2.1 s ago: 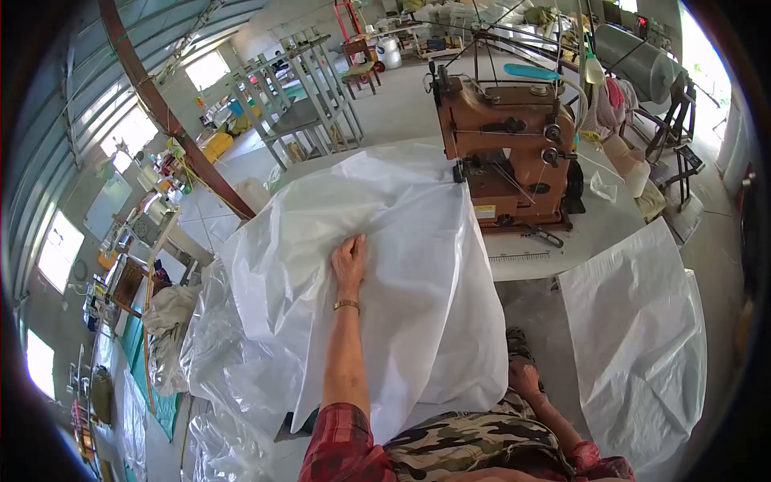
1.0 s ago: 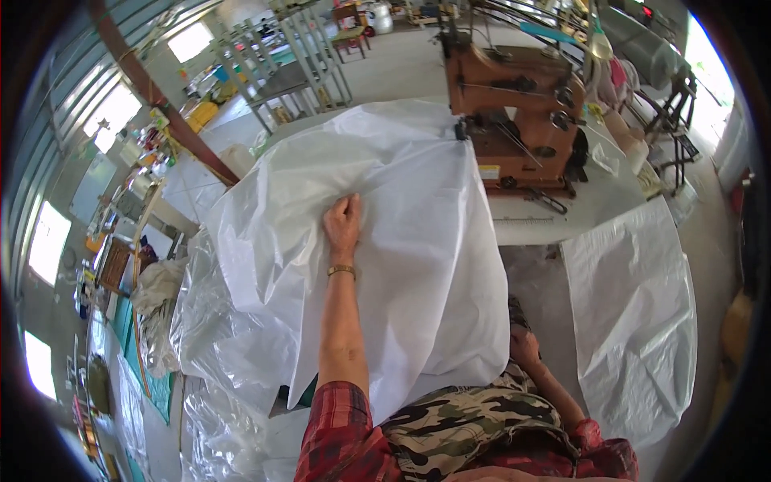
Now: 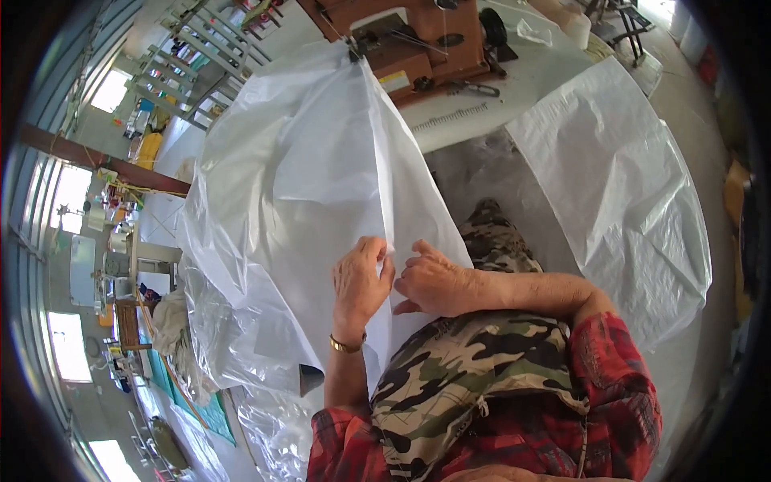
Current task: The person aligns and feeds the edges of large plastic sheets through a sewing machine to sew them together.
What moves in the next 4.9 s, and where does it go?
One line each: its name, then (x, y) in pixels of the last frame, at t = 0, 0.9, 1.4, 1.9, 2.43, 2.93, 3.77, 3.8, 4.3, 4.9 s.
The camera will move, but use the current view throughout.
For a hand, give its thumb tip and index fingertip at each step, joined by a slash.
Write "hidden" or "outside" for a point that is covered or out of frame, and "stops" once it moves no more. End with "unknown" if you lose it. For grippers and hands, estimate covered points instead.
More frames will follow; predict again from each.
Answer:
large white plastic sheet: (313, 211) (307, 227) (308, 229) (308, 227) (311, 228) (293, 234) (312, 230) (310, 231) (321, 236) (325, 234)
left hand: (392, 261)/(384, 253) (252, 270)/(251, 258) (230, 247)/(232, 235) (434, 316)/(444, 295) (390, 283)/(363, 263) (321, 334)/(304, 327) (374, 380)/(382, 368) (371, 378)/(380, 363) (400, 274)/(393, 254) (382, 267)/(381, 268)
right hand: (404, 312)/(420, 293) (362, 190)/(380, 177) (369, 307)/(375, 307) (395, 177)/(385, 186) (352, 254)/(353, 277) (357, 330)/(344, 331) (389, 255)/(391, 268) (389, 259)/(391, 272) (412, 251)/(405, 260) (418, 274)/(422, 279)

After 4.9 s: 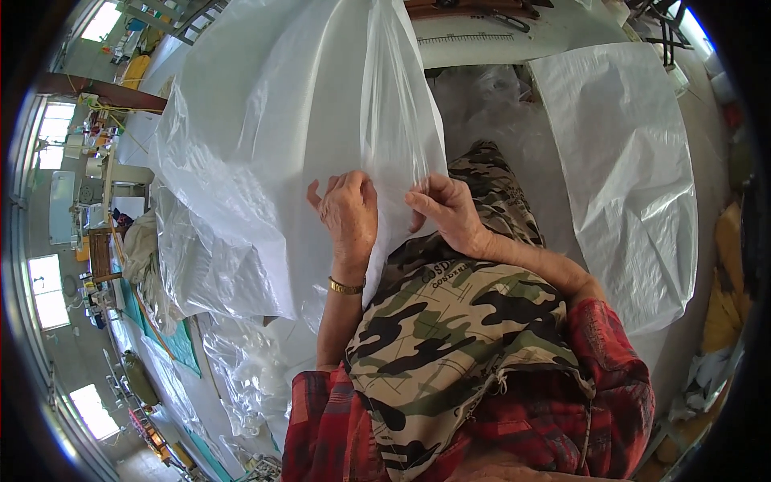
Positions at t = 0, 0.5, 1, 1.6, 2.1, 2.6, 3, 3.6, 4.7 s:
large white plastic sheet: (307, 139) (291, 149) (299, 143) (295, 130) (303, 129) (300, 124) (289, 115) (288, 126) (279, 104)
left hand: (366, 185)/(366, 186) (383, 134)/(361, 123) (317, 179)/(316, 168) (283, 173)/(291, 170) (380, 201)/(386, 192) (367, 184)/(364, 188) (336, 183)/(331, 183) (381, 187)/(375, 187) (333, 184)/(328, 185)
right hand: (408, 196)/(412, 204) (418, 212)/(423, 230) (405, 227)/(415, 238) (397, 227)/(411, 237) (384, 259)/(403, 248) (386, 279)/(397, 268) (337, 212)/(329, 197) (429, 184)/(437, 179) (399, 141)/(402, 125)

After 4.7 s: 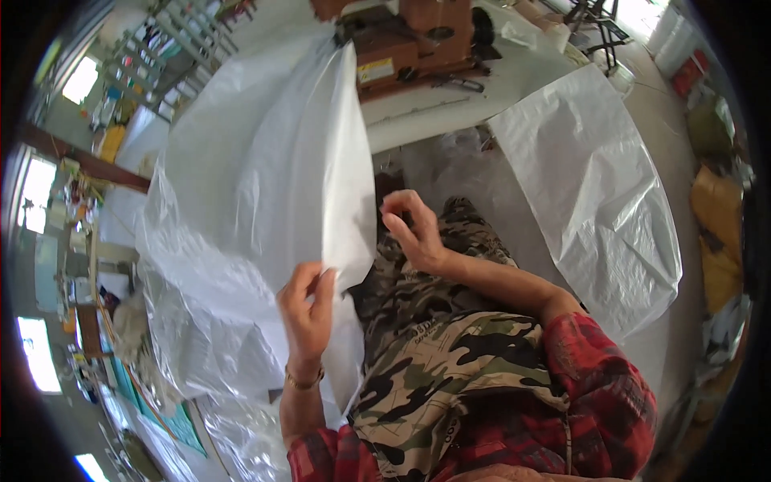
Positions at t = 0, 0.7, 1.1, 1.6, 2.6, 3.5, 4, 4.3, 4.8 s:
large white plastic sheet: (271, 199) (252, 208) (259, 227) (256, 233) (248, 236) (253, 218) (266, 194) (263, 184) (256, 170)
left hand: (332, 271)/(327, 272) (349, 266)/(350, 266) (364, 269)/(364, 260) (371, 266)/(350, 247) (353, 260)/(344, 239) (382, 260)/(380, 239) (392, 248)/(390, 235) (381, 200)/(380, 201) (358, 110)/(357, 108)
right hand: (382, 221)/(383, 205) (335, 242)/(328, 235) (347, 165)/(353, 159) (365, 239)/(359, 224) (349, 231)/(352, 209) (344, 94)/(336, 65) (353, 100)/(365, 107) (349, 100)/(355, 110) (359, 87)/(354, 97)

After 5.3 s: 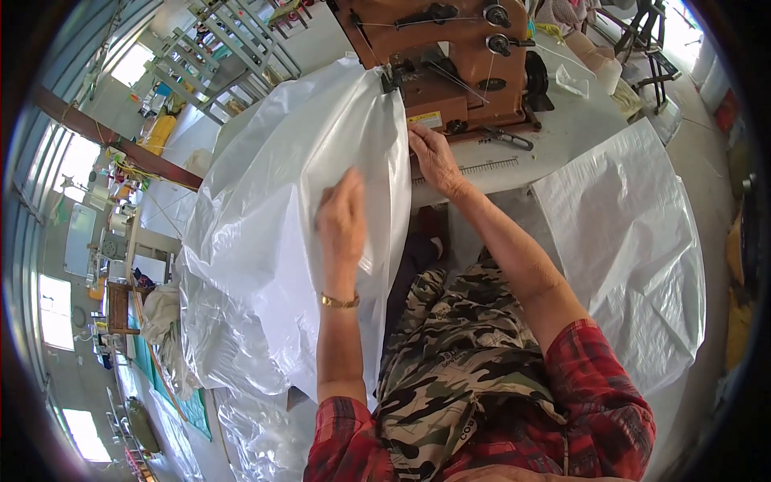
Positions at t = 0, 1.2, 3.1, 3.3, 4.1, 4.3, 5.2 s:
large white plastic sheet: (301, 229) (336, 241) (338, 260) (339, 256) (340, 244) stops
left hand: (365, 191)/(361, 175) (314, 182)/(308, 179) (384, 267)/(376, 268) (402, 267)/(395, 269) (401, 268)/(405, 268) (392, 263)/(400, 263) (389, 256)/(391, 271)
right hand: (407, 133)/(397, 133) (433, 344)/(415, 339) (404, 338)/(419, 336) (399, 341)/(415, 340) (405, 350)/(405, 342) (407, 345)/(407, 338) (411, 283)/(407, 294)

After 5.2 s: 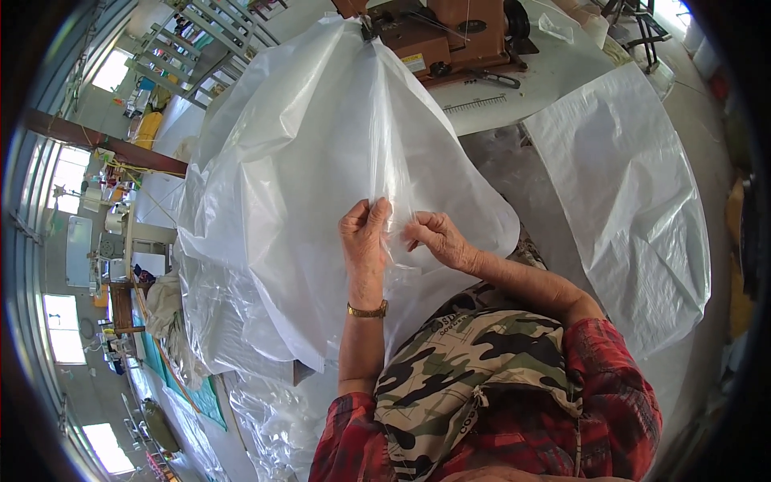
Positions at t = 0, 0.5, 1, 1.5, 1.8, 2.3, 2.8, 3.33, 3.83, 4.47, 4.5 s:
large white plastic sheet: (331, 193) (328, 196) (330, 199) (323, 200) (320, 197) (310, 207) (310, 202) (301, 201) (271, 213) (272, 220) (276, 222)
left hand: (382, 198)/(385, 214) (377, 197)/(385, 212) (375, 197)/(383, 209) (382, 198)/(383, 213) (402, 199)/(392, 214) (399, 214)/(398, 212) (386, 213)/(384, 220) (395, 212)/(387, 222) (391, 212)/(385, 217) (387, 226)/(388, 222) (388, 224)/(389, 221)
right hand: (407, 227)/(404, 241) (406, 223)/(405, 237) (396, 225)/(401, 239) (481, 171)/(488, 164) (449, 229)/(461, 227) (408, 276)/(430, 269) (400, 289)/(413, 281) (398, 289)/(404, 280) (421, 191)/(429, 172) (372, 219)/(368, 213) (378, 217)/(373, 211)

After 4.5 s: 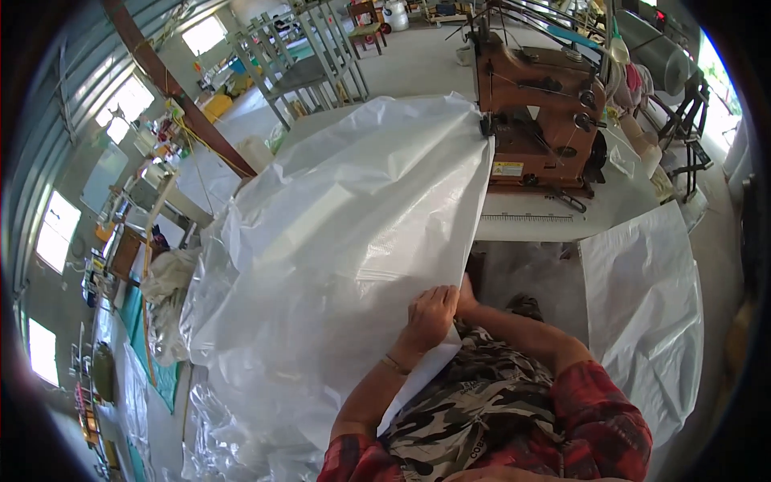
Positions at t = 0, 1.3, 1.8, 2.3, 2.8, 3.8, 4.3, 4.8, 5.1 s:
large white plastic sheet: (343, 259) (380, 278) (384, 282) (381, 274) (372, 267) (393, 225) (389, 205) (400, 196) (398, 195)
left hand: (452, 297)/(454, 295) (469, 299)/(469, 301) (473, 305)/(467, 277) (466, 308)/(466, 282) (466, 296)/(466, 281) (480, 279)/(484, 267) (484, 198)/(484, 197) (482, 209)/(484, 192) (478, 202)/(482, 190)
right hand: (431, 287)/(428, 281) (486, 286)/(474, 286) (483, 289)/(475, 288) (474, 274)/(469, 265) (482, 238)/(484, 227) (483, 187)/(487, 169) (490, 176)/(485, 161) (491, 172)/(490, 151) (491, 173)/(488, 154)

